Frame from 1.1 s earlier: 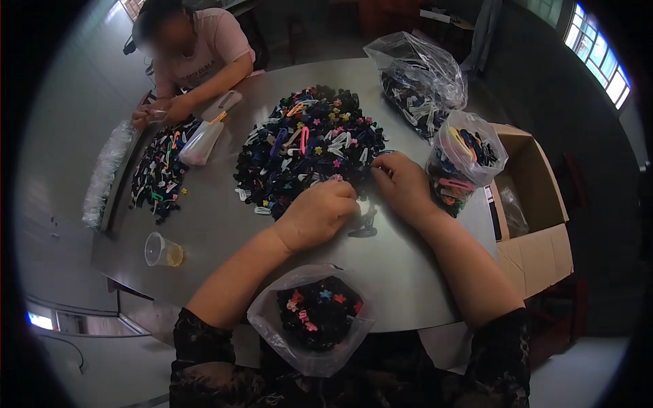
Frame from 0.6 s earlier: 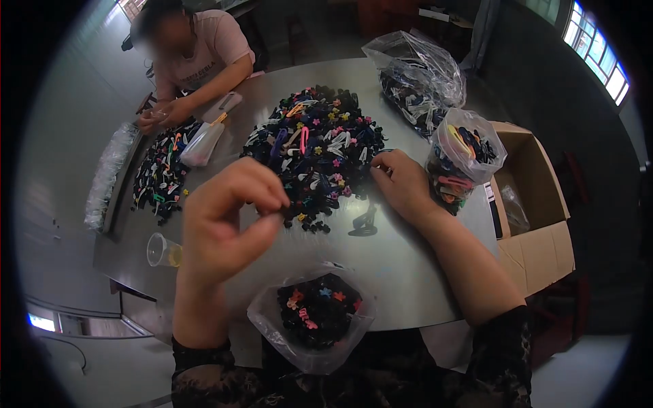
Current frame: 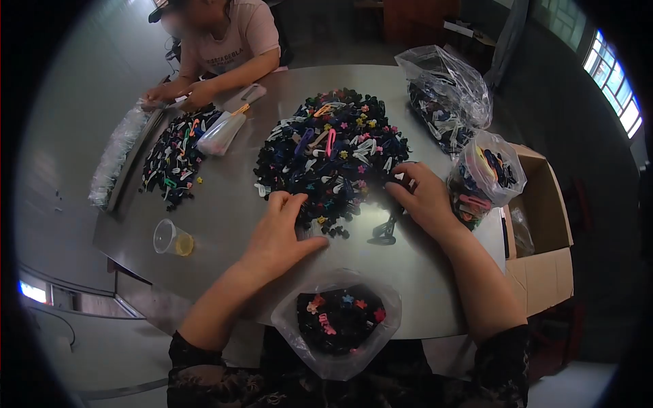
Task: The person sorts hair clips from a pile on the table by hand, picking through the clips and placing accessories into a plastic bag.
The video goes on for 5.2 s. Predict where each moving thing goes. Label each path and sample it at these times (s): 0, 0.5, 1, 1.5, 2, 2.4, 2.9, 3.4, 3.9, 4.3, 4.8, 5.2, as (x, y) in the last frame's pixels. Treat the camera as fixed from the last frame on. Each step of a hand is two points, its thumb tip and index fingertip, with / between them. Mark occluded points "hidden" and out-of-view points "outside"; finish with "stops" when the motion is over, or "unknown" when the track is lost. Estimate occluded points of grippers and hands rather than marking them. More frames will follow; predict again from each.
white snap hair clip: (282, 208) (282, 208) (285, 209) (309, 176) stops
left hand: (317, 241)/(302, 199) (353, 176)/(348, 156) (286, 218)/(283, 200) (335, 220)/(334, 208) (337, 238)/(343, 231) (326, 225)/(332, 218) (335, 222)/(333, 214) (253, 215)/(251, 199) (296, 345)/(304, 321) (298, 323)/(301, 302) (265, 192)/(265, 185) (279, 197)/(274, 188)
right hand: (392, 190)/(396, 172) (388, 197)/(388, 183) (381, 198)/(368, 174) (386, 195)/(377, 177) (363, 226)/(356, 219) (367, 208)/(369, 200) (379, 310)/(375, 298) (403, 204)/(397, 206) (392, 197)/(395, 198) (383, 202)/(388, 201) (383, 204)/(386, 202) (377, 211)/(382, 207)

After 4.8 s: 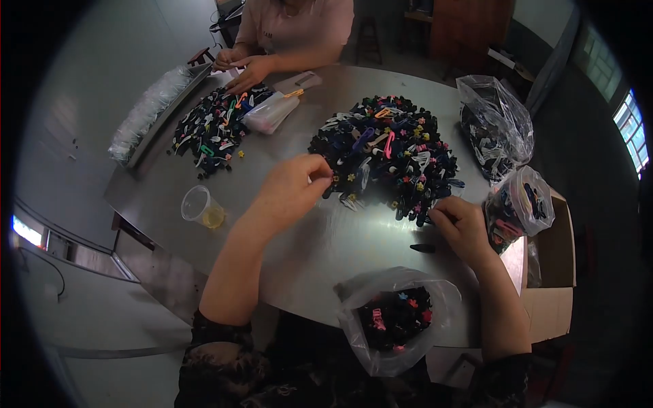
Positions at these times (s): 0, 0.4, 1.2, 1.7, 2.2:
left hand: (329, 179)/(328, 173) (332, 188)/(329, 177) (363, 203)/(366, 194) (355, 201)/(366, 193) (363, 210)/(366, 206)
right hand: (433, 214)/(436, 213) (424, 220)/(429, 217) (394, 218)/(381, 206) (404, 210)/(399, 199) (394, 207)/(395, 204)

